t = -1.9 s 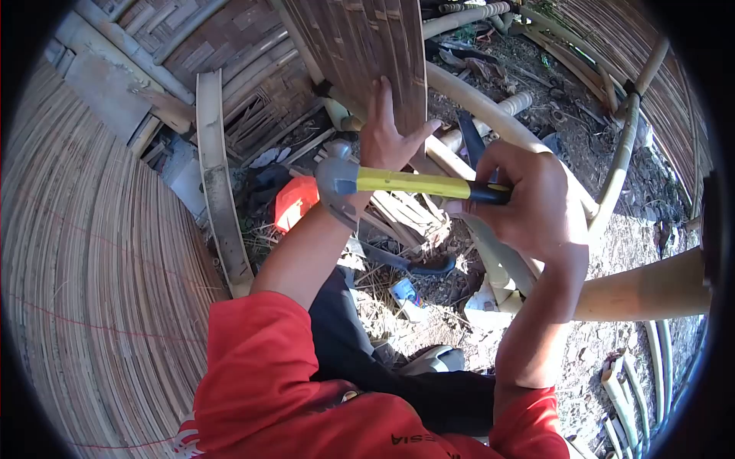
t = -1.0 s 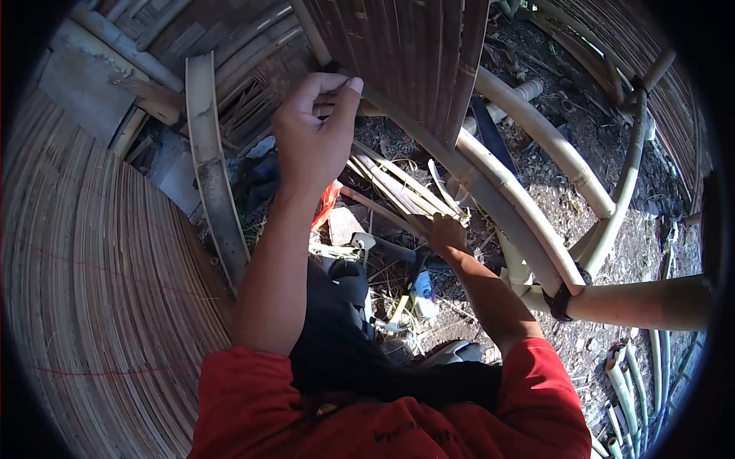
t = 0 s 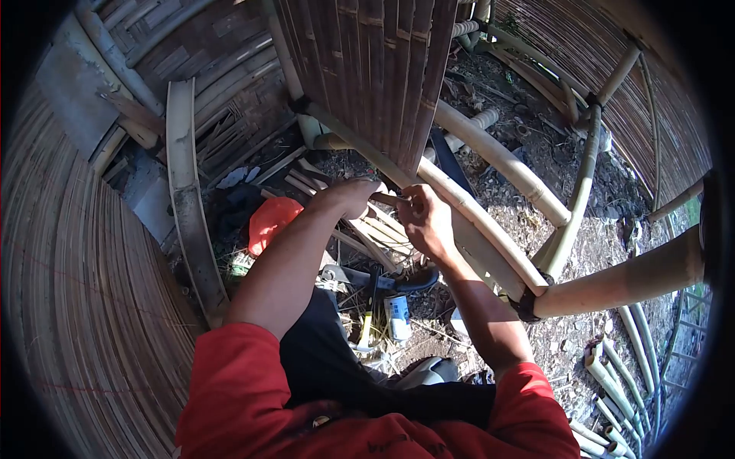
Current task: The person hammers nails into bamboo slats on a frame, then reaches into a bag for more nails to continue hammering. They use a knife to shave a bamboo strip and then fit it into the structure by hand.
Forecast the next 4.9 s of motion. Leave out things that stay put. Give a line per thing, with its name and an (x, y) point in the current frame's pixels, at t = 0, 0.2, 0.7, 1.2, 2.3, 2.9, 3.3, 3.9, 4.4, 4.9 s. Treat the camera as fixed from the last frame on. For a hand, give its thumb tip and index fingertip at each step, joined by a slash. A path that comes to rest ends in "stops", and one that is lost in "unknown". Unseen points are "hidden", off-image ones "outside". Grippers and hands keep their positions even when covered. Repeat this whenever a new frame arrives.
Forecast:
brown bamboo slat: (388, 201) (399, 153) (467, 117) (469, 92) (463, 47) (458, 69) (499, 131) (461, 77) (453, 54) (454, 66)
left hand: (369, 207)/(379, 185) (408, 169)/(411, 153) (396, 92)/(383, 68) (412, 186)/(411, 174) (422, 169)/(410, 173) (418, 176)/(408, 172) (408, 156)/(405, 143) (424, 160)/(430, 156) (420, 144)/(416, 133) (415, 150)/(412, 141)
right hand: (402, 205)/(407, 194) (434, 152)/(462, 132) (453, 137)/(455, 136) (450, 114)/(453, 111) (451, 94)/(458, 76) (444, 103)/(448, 88) (472, 141)/(460, 134) (436, 123)/(450, 101) (440, 90)/(450, 74) (450, 85)/(461, 66)

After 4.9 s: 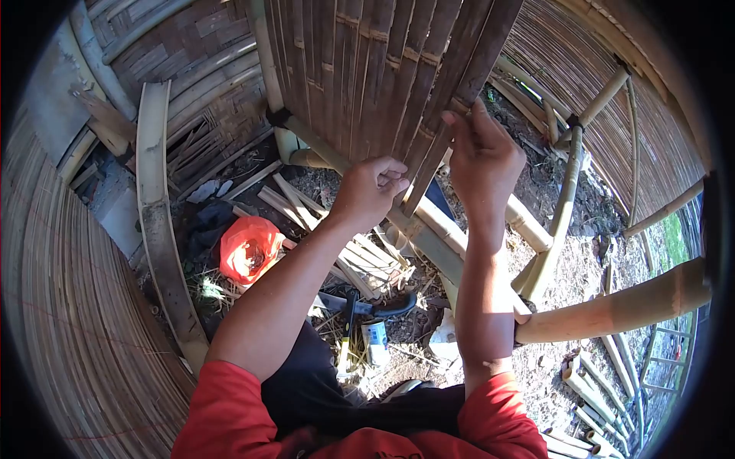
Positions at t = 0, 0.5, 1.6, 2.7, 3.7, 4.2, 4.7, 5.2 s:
brown bamboo slat: (465, 98) (393, 177) (389, 257) (411, 273) stops
dark brown bamboo slat: hidden hidden hidden (514, 142) (476, 111) (478, 105) (480, 103) (410, 186)
left hand: (408, 182)/(404, 171) (284, 101)/(321, 104) (280, 152)/(261, 149) (394, 283)/(368, 273) (404, 233)/(400, 237) (415, 209)/(407, 218) (419, 223)/(399, 219) (421, 190)/(436, 200)
right hand: (458, 117)/(471, 98) (392, 186)/(394, 158) (385, 248)/(388, 240) (570, 151)/(565, 143) (496, 77)/(499, 70) (481, 66)/(482, 67) (461, 76)/(469, 80) (368, 300)/(385, 285)

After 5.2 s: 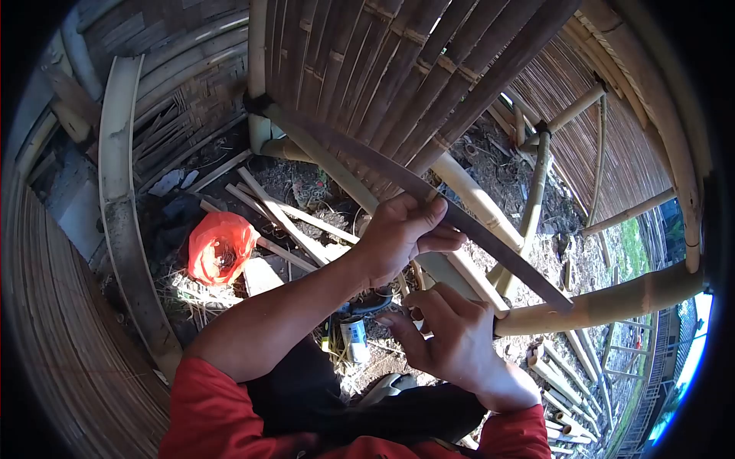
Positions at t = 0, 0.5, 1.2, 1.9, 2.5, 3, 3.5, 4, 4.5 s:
dark brown bamboo slat: (431, 197) (535, 170) (503, 109) (467, 146) (457, 157) (492, 121) (466, 144) (482, 133) (490, 127)
streaked brown bamboo slat: hidden hidden hidden (291, 257) (291, 257) (291, 257) (281, 257) (281, 227) (414, 163)
left hand: (445, 204)/(454, 213) (425, 295)/(413, 293) (415, 229)/(392, 222) (302, 199)/(296, 198) (282, 260)/(276, 241) (276, 269)/(280, 251) (279, 247)/(277, 244) (287, 229)/(281, 223) (362, 173)/(357, 149)
right hand: (397, 314)/(414, 299) (573, 148)/(575, 136) (525, 69)/(530, 62) (490, 92)/(505, 70) (467, 128)/(471, 115) (467, 128)/(474, 109) (465, 128)/(471, 110) (466, 129)/(471, 114) (467, 145)/(480, 138)

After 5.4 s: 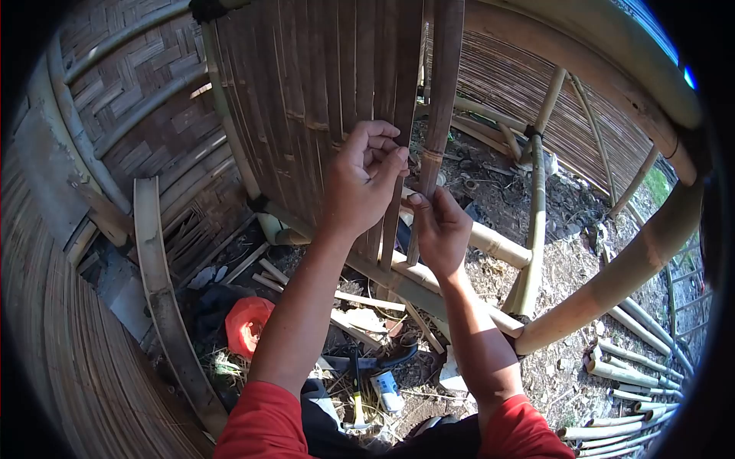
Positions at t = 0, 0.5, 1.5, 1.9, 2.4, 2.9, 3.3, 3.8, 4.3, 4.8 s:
dark brown bamboo slat: (404, 115) (404, 115) (401, 127) (400, 136) (394, 163) (393, 171) (392, 168) (400, 152) (400, 147) (328, 183)
streaked brown bamboo slat: (436, 138) (433, 157) (429, 149) (429, 152) (427, 160) (437, 158) (440, 158) (437, 151) (449, 150) (419, 166)
left hand: (406, 149)/(399, 137) (394, 146)/(387, 130) (394, 146)/(388, 129) (392, 145)/(387, 130) (394, 164)/(378, 149) (396, 172)/(375, 154) (396, 172)/(376, 155) (376, 149)/(369, 140) (374, 151)/(365, 140) (364, 156)/(376, 127)
right hand: (415, 194)/(415, 189) (403, 222)/(405, 223) (403, 213)/(404, 209) (401, 215)/(406, 218) (398, 216)/(411, 223) (386, 228)/(394, 214) (384, 226)/(391, 217) (387, 228)/(394, 218) (386, 227)/(391, 221) (388, 283)/(393, 270)

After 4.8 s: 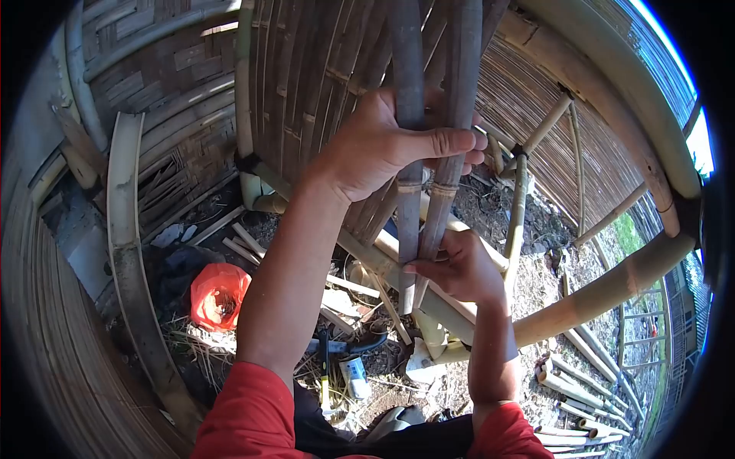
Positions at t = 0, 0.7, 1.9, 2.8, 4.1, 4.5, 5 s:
dark brown bamboo slat: (410, 155) (530, 227) (461, 189) (508, 153) (481, 150) (488, 141) (483, 147)
streaked brown bamboo slat: (451, 161) (516, 185) (491, 152) stops
left hand: (472, 142)/(471, 117) (442, 169)/(455, 149) (382, 241)/(390, 241) (395, 245)/(369, 236) (406, 242)/(375, 227) (404, 244)/(375, 227) (410, 245)/(377, 229)
right hand: (411, 269)/(415, 256) (568, 184)/(563, 172) (440, 149)/(445, 151) (439, 151)/(445, 157) (454, 145)/(459, 159) (454, 146)/(457, 161) (448, 144)/(454, 152)

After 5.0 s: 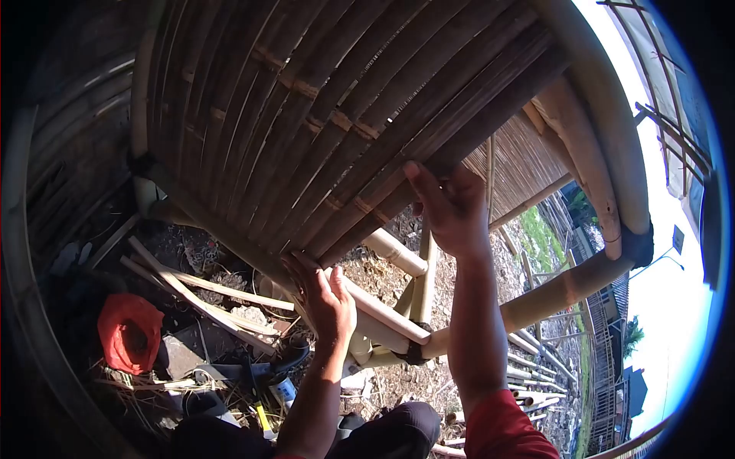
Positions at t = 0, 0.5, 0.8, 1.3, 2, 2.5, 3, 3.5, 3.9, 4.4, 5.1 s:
dark brown bamboo slat: (436, 166) (416, 188) (404, 197) (400, 200) (377, 201) (382, 222) (391, 217) (396, 211) (436, 176) (429, 184) (407, 208)
streaked brown bamboo slat: (423, 147) (423, 147) (423, 147) (423, 147) (402, 152) (425, 182) (425, 169) (414, 167) (431, 163) (417, 156) (427, 177)
left hand: (336, 268)/(297, 252) (333, 276)/(299, 257) (332, 277)/(300, 257) (297, 277)/(259, 263) (297, 272)/(263, 265) (298, 272)/(271, 271) (291, 268)/(259, 267) (291, 274)/(272, 261) (293, 277)/(267, 261) (292, 272)/(270, 261) (289, 268)/(262, 258)
right hand: (407, 168)/(408, 175) (410, 168)/(411, 162) (401, 175)/(409, 155) (402, 176)/(409, 153) (388, 171)/(394, 152) (405, 179)/(414, 161) (403, 180)/(411, 166) (402, 177)/(408, 169) (405, 179)/(411, 174) (402, 179)/(408, 172) (395, 188)/(399, 180)

